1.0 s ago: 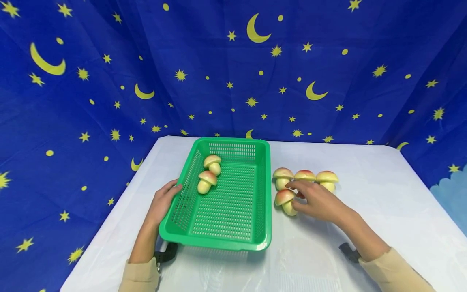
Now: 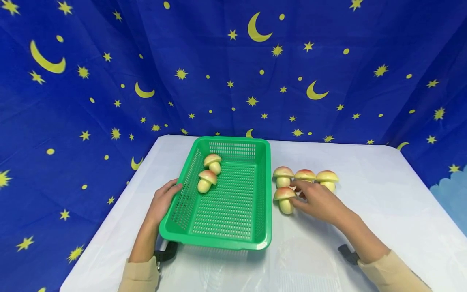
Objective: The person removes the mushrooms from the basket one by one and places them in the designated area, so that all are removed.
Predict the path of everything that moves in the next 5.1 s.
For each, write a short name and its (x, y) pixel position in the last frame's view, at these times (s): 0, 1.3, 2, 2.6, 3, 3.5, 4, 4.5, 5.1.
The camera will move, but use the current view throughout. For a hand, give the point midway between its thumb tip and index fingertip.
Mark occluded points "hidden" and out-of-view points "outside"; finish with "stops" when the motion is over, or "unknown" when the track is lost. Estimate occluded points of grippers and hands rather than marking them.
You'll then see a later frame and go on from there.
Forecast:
right hand: (289, 193) (265, 167) (253, 164) (242, 160) (234, 159) (218, 161) (215, 160) (206, 159) (205, 165)

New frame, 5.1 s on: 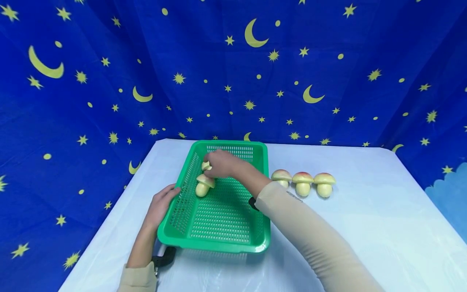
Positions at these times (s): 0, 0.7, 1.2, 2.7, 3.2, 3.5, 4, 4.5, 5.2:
toy mushroom with reddish cap: (204, 185) (204, 186) (203, 186) (207, 182) (206, 178) (212, 175) (219, 172) (228, 170) (244, 168)
right hand: (203, 168) (205, 181) (206, 184) (205, 177) (206, 173) (211, 169) (220, 167) (230, 164) (244, 162)

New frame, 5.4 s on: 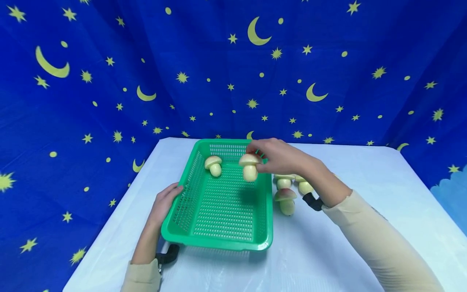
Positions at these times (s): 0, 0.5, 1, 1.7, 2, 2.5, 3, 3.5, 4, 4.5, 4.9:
toy mushroom with reddish cap: (250, 168) (263, 172) (270, 174) (286, 180) (294, 184) (303, 189) (309, 196) (310, 202) stops
right hand: (250, 162) (262, 167) (270, 169) (288, 175) (296, 179) (304, 184) (310, 192) (309, 198) stops

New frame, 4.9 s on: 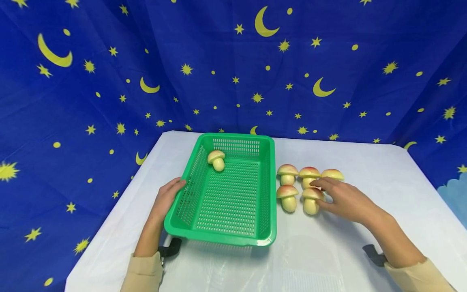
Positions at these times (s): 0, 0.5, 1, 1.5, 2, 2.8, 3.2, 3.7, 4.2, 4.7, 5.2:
right hand: (312, 194) (313, 195) (308, 195) (306, 194) (303, 194) (304, 193) (302, 187) (294, 177) (283, 168) (270, 159) (258, 157)

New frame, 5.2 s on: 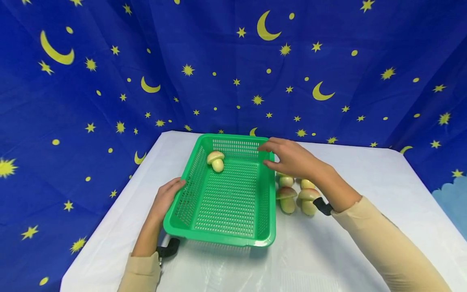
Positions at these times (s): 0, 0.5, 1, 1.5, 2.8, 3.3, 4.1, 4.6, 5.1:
right hand: (259, 158) (249, 156) (237, 153) (227, 152) (213, 154) (211, 153) (209, 156) (212, 159) (211, 162)

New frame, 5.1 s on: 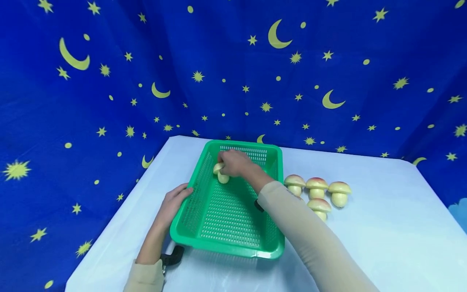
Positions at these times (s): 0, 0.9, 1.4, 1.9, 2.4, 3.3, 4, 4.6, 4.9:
toy mushroom with reddish cap: (222, 172) (222, 171) (221, 170) (225, 171) (234, 171) (255, 173) (277, 174) (294, 179) (304, 183)
right hand: (219, 167) (220, 166) (218, 165) (222, 165) (232, 165) (253, 166) (277, 168) (294, 172) (305, 177)

